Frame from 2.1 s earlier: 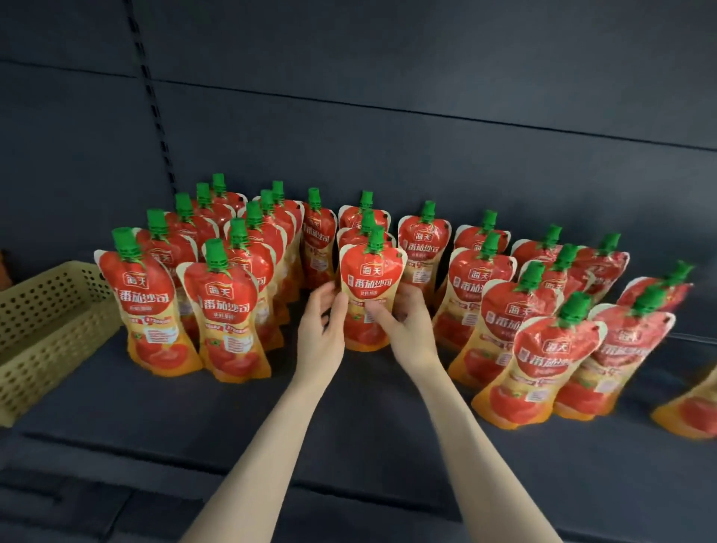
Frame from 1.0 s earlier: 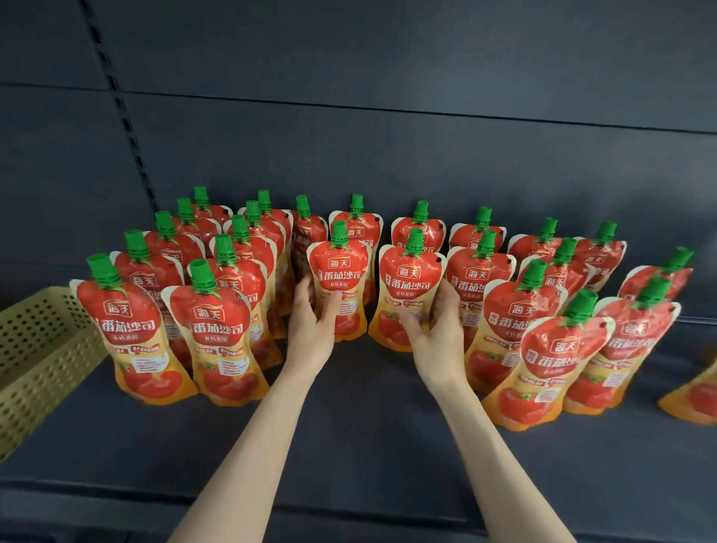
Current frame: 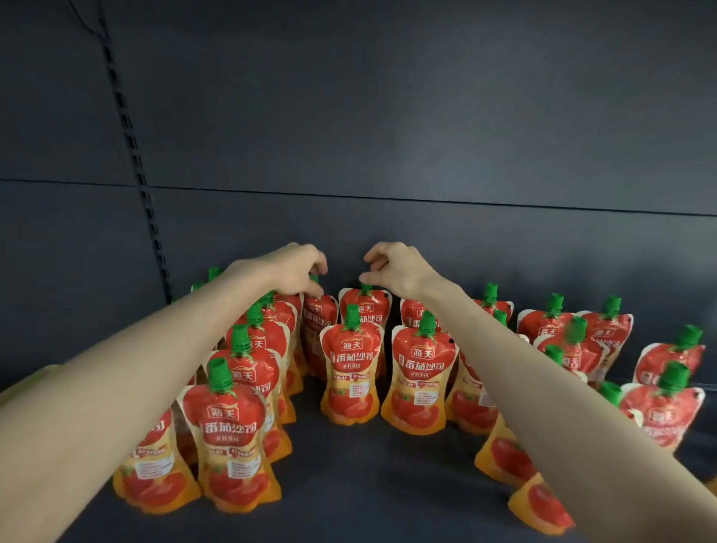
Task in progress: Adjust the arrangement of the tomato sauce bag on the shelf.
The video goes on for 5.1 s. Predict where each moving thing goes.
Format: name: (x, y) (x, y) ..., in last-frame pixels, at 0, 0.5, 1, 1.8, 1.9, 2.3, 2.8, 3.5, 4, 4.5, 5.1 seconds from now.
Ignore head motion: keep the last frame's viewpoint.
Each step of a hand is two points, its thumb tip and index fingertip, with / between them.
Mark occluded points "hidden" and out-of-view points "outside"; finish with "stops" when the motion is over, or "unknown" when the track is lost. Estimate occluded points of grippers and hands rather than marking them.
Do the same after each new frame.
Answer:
red tomato sauce pouch with green cap: (420, 375) (420, 375) (420, 375) (420, 375) (420, 375) (420, 375) (420, 375) (420, 375) (420, 375) (420, 375) (405, 375)
red tomato sauce pouch with green cap: (318, 319) (324, 316) (328, 317) (333, 316) (335, 316) (338, 314) (338, 314) (336, 315) (339, 301) stops
red tomato sauce pouch with green cap: (366, 307) (378, 313) (381, 317) (390, 315) (393, 315) (394, 315) (394, 316) (394, 317) (395, 304) stops
left hand: (324, 291)/(325, 268) (336, 287)/(339, 279) (344, 291)/(345, 276) (346, 293)/(348, 283) (346, 293)/(348, 283) (349, 291)/(351, 282) (349, 292)/(351, 284) (347, 292)/(349, 284) (357, 278)/(352, 270) (377, 320)/(354, 293) (358, 352)/(319, 317)
right hand: (360, 276)/(364, 259) (379, 282)/(379, 276) (379, 287)/(381, 276) (393, 283)/(389, 274) (395, 283)/(391, 276) (396, 283)/(392, 274) (396, 284)/(392, 276) (396, 286)/(391, 277) (398, 275)/(400, 262) (414, 332)/(420, 300) (402, 365)/(425, 335)

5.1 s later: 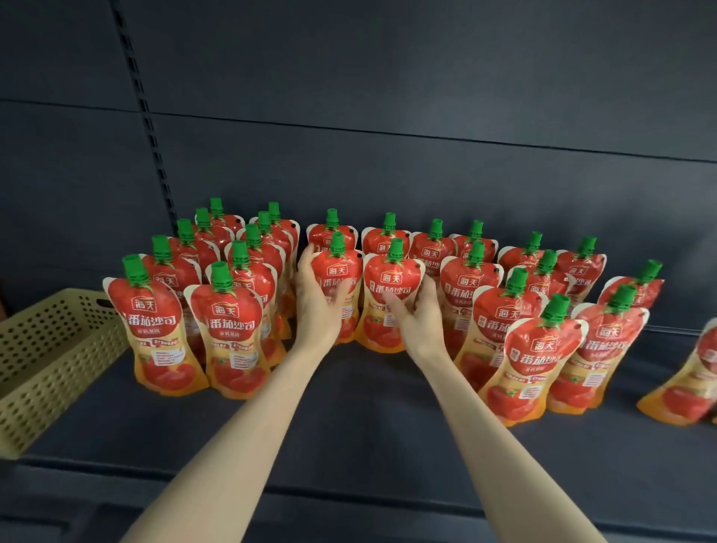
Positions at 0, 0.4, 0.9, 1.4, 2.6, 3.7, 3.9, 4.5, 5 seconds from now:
red tomato sauce pouch with green cap: (389, 299) (386, 294) (387, 290) (381, 285) (382, 283) (383, 259) stops
red tomato sauce pouch with green cap: (337, 291) (330, 290) (324, 285) (323, 281) (327, 278) (322, 255) stops
red tomato sauce pouch with green cap: (532, 366) (532, 366) (532, 366) (532, 366) (532, 366) (528, 365) (522, 365) (447, 359) (344, 319)
red tomato sauce pouch with green cap: (599, 353) (599, 353) (599, 353) (599, 353) (599, 353) (599, 353) (598, 355) (527, 366) (406, 327)
left hand: (347, 275)/(312, 243) (337, 294)/(313, 275) (330, 308)/(301, 289) (328, 304)/(300, 287) (333, 306)/(305, 286) (548, 406)/(492, 373) (541, 395)/(491, 369) (454, 388)/(442, 380) (346, 342)/(333, 329)
right hand: (386, 288)/(410, 265) (382, 307)/(397, 294) (378, 313)/(404, 292) (373, 307)/(397, 289) (378, 310)/(404, 292) (604, 415)/(620, 394) (593, 393)/(617, 365) (522, 388)/(512, 369) (400, 342)/(406, 326)

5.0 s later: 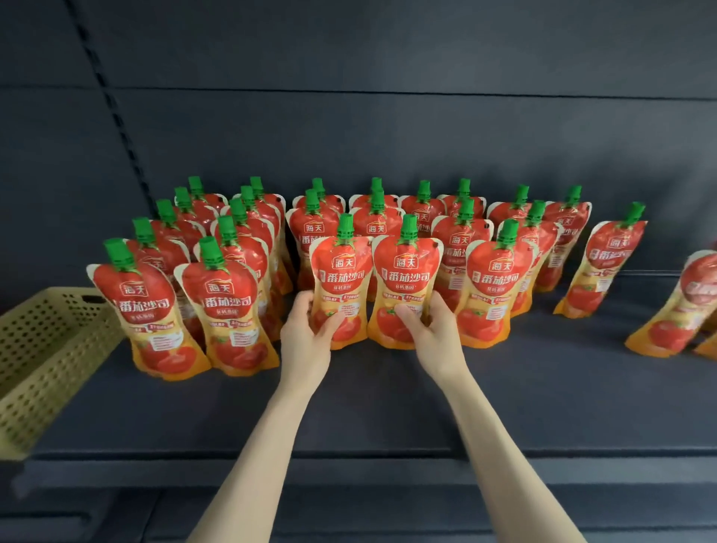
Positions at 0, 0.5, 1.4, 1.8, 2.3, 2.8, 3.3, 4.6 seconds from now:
red tomato sauce pouch with green cap: (341, 287) (327, 274) (317, 264) (316, 263) (315, 263) (315, 262) (315, 263) (311, 240)
red tomato sauce pouch with green cap: (402, 288) (386, 275) (378, 265) (383, 263) (375, 261) (372, 261) (373, 263) (372, 237)
left hand: (344, 308)/(330, 297) (336, 298)/(306, 276) (326, 286)/(291, 265) (324, 286)/(290, 266) (319, 287)/(290, 264) (320, 287)/(290, 264) (327, 284)/(292, 263) (396, 310)/(392, 299)
right hand: (398, 304)/(402, 288) (372, 302)/(393, 276) (372, 292)/(397, 268) (377, 289)/(402, 265) (374, 287)/(396, 263) (374, 287)/(392, 264) (379, 290)/(390, 270) (456, 314)/(454, 305)

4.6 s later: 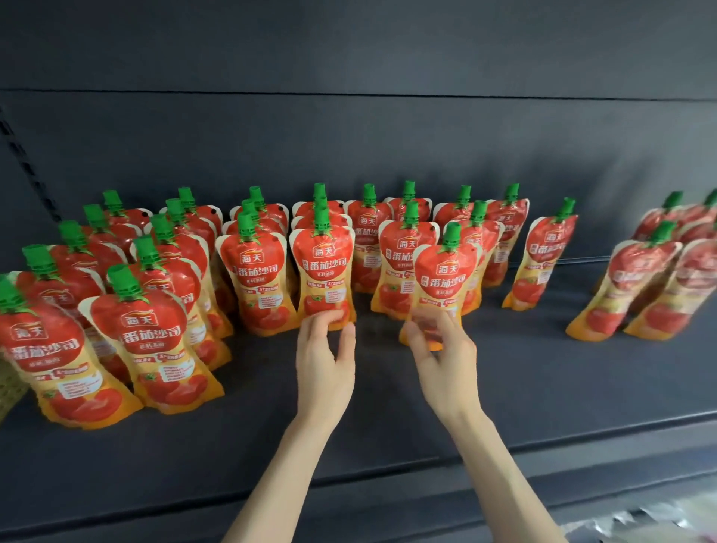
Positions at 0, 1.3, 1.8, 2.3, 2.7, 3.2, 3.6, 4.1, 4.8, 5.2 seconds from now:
red tomato sauce pouch with green cap: (440, 286) (398, 310) (277, 322) (273, 314) (263, 306) (258, 304) (257, 304) (256, 304) (256, 292) (256, 292)
red tomato sauce pouch with green cap: (476, 243) (471, 280) (356, 308) (341, 305) (335, 298) (332, 297) (329, 297) (327, 300) (329, 282) (329, 282)
left hand: (349, 324)/(345, 311) (409, 316)/(391, 305) (287, 330)/(273, 315) (289, 340)/(254, 319) (275, 329)/(243, 307) (269, 329)/(234, 308) (267, 328)/(232, 307) (265, 331)/(232, 308) (282, 358)/(259, 332) (386, 335)/(379, 316)
right hand: (410, 322)/(407, 313) (474, 286)/(468, 280) (364, 313)/(364, 314) (337, 330)/(351, 308) (338, 324)/(355, 297) (338, 323)/(355, 294) (339, 325)/(350, 300) (339, 327)/(347, 302) (350, 335)/(367, 307) (444, 301)/(439, 296)

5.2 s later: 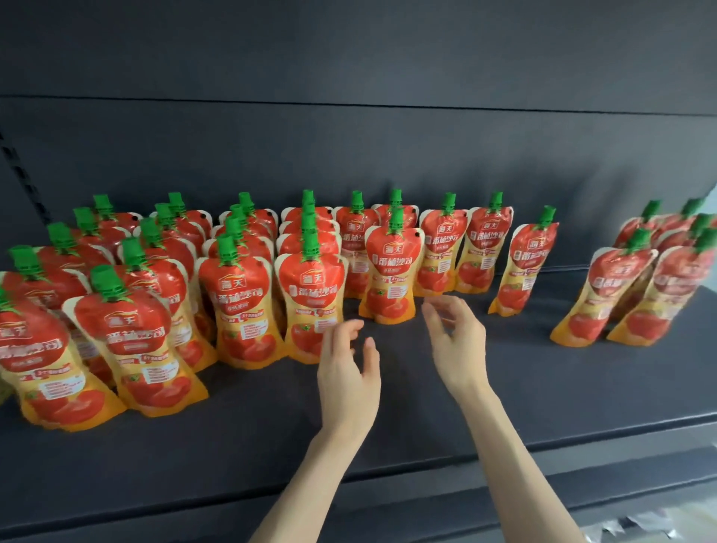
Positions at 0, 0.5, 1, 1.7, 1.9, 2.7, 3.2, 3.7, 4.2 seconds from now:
red tomato sauce pouch with green cap: (391, 271) (392, 265) (398, 270) (384, 333) (317, 365) (241, 358) (243, 340) stops
red tomato sauce pouch with green cap: (439, 249) (439, 247) (434, 251) (431, 299) (389, 324) (326, 339) (323, 328) stops
left hand: (369, 338)/(363, 319) (411, 280)/(363, 268) (415, 281)/(390, 274) (397, 344)/(379, 328) (331, 377)/(313, 348) (255, 395)/(221, 364) (251, 377)/(214, 351) (248, 376)/(211, 352) (245, 376)/(206, 352)
right hand: (426, 305)/(422, 300) (447, 266)/(458, 249) (443, 263)/(448, 256) (445, 299)/(432, 299) (397, 327)/(386, 329) (310, 373)/(333, 342) (312, 362)/(335, 327) (312, 362)/(336, 325) (319, 362)/(337, 324)

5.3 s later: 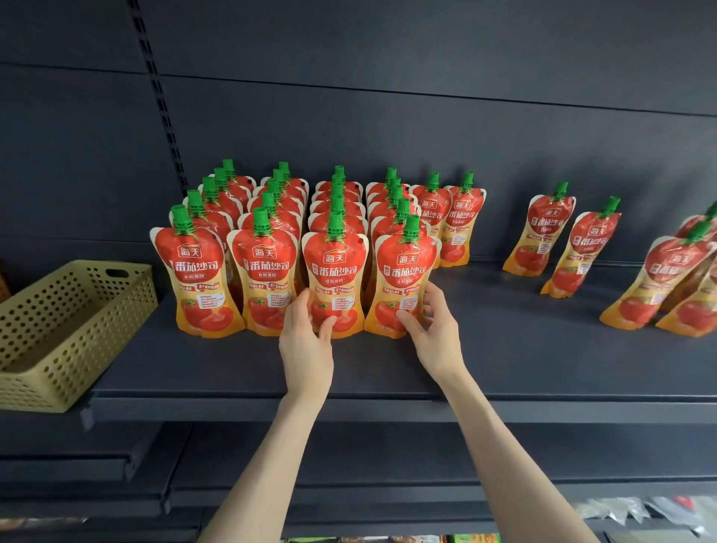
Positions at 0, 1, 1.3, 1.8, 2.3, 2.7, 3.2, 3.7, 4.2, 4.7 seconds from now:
red tomato sauce pouch with green cap: (430, 209) (430, 209) (436, 215) (433, 218) (447, 224) (440, 223) (439, 222) (437, 221) (437, 220) (442, 218)
red tomato sauce pouch with green cap: (459, 223) (459, 223) (459, 223) (467, 221) (487, 223) stops
left hand: (336, 313)/(309, 288) (471, 269)/(462, 257) (452, 239)/(423, 229) (445, 236)/(416, 227) (456, 237)/(432, 233) (450, 241)/(424, 230) (448, 239)/(422, 228) (446, 239)/(420, 227) (446, 239)/(419, 228) (453, 243)/(429, 229)
right hand: (398, 307)/(413, 280) (518, 261)/(514, 260) (491, 237)/(490, 229) (470, 230)/(468, 231) (480, 240)/(492, 227) (480, 243)/(495, 225) (483, 244)/(497, 223) (482, 244)/(496, 222) (482, 244)/(498, 222) (496, 243)/(511, 225)

